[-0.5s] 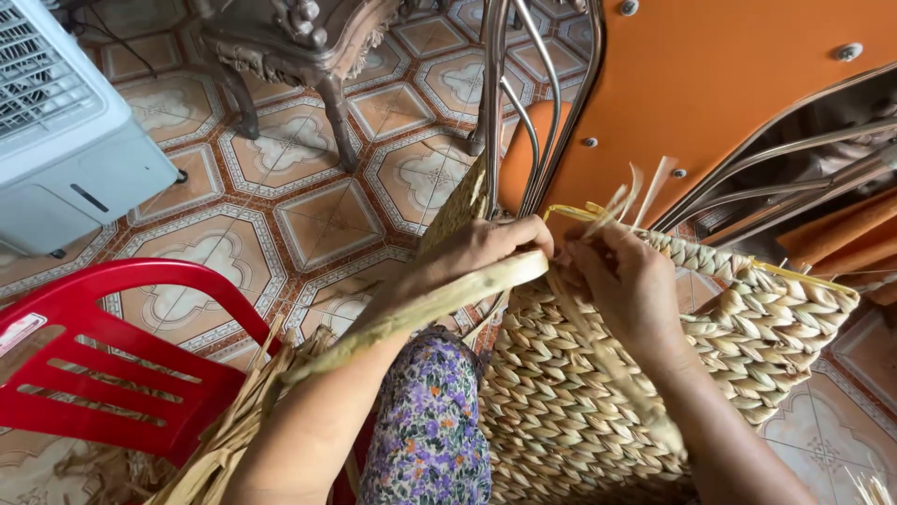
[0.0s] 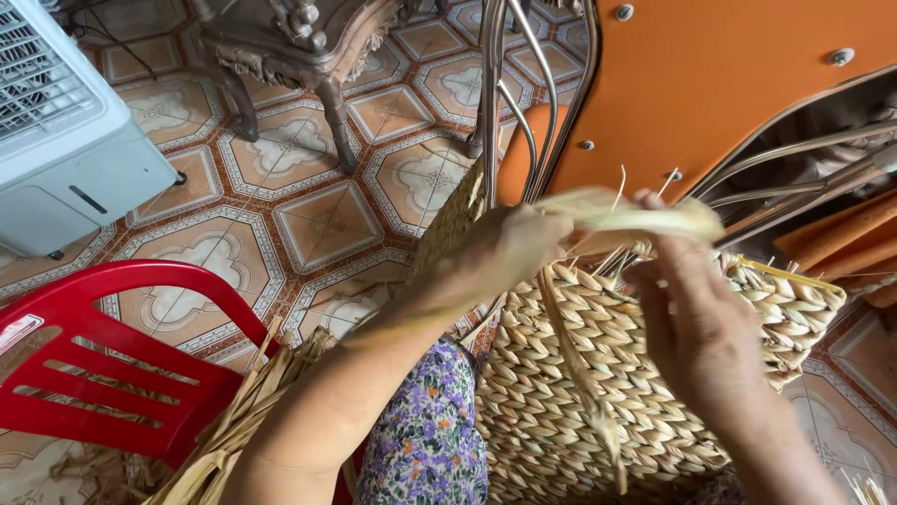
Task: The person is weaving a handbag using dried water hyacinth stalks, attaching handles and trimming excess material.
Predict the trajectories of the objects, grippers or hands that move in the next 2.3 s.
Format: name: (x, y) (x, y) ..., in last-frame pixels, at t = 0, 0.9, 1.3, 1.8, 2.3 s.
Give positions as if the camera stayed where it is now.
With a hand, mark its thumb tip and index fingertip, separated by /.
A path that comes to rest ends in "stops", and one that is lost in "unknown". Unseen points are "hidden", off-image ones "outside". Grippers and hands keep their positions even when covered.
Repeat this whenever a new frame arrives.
pale dried hyacinth stalk: (617, 217) (695, 345) (679, 358) (660, 371) (646, 348)
tan dried hyacinth stalk: (577, 368) (574, 316) (705, 228) (647, 286) (650, 272)
left hand: (568, 247)/(563, 247) (571, 239)/(574, 247) (581, 251)/(576, 247) (584, 261)/(595, 264) (580, 266)/(579, 237)
right hand: (635, 279)/(638, 222) (608, 354)/(595, 346) (617, 269)/(603, 261) (652, 302)/(669, 278) (672, 287)/(687, 278)

